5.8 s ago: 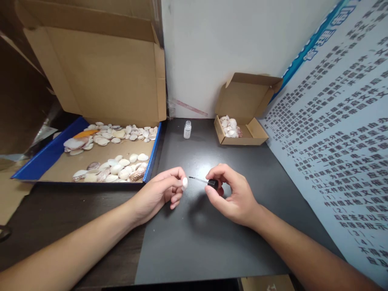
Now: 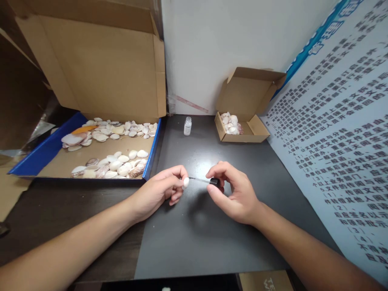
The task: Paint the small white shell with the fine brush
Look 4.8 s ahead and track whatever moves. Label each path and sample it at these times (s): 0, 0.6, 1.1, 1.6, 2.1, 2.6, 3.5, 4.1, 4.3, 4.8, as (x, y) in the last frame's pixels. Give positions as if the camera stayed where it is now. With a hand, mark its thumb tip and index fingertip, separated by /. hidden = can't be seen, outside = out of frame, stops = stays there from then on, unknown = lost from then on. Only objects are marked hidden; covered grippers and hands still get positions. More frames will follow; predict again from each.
fine brush with black cap handle: (208, 182) (208, 183) (208, 184) (211, 178) (210, 187) (212, 178) (215, 179) (210, 182) (209, 180) (208, 184)
right hand: (210, 187)/(209, 181) (209, 189)/(208, 183) (211, 185)/(209, 183) (213, 180)/(212, 178) (213, 186)/(211, 183) (215, 180)/(214, 178) (218, 179)/(217, 179) (212, 182)/(213, 180) stops

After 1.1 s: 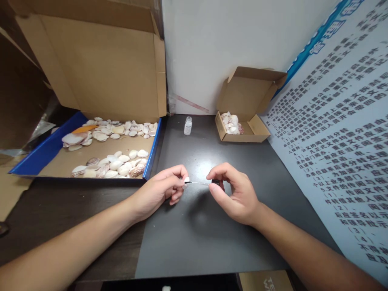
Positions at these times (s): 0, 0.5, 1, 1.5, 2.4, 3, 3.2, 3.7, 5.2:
fine brush with black cap handle: (208, 184) (211, 178) (211, 186) (212, 178) (216, 179) (210, 182) (209, 180) (208, 184) (206, 181)
right hand: (212, 185)/(209, 182) (214, 180)/(213, 178) (213, 186)/(211, 183) (215, 179)/(214, 178) (218, 179)/(217, 179) (212, 182)/(213, 180) (210, 183)/(211, 180) (212, 185)/(213, 181) (209, 184)/(209, 181)

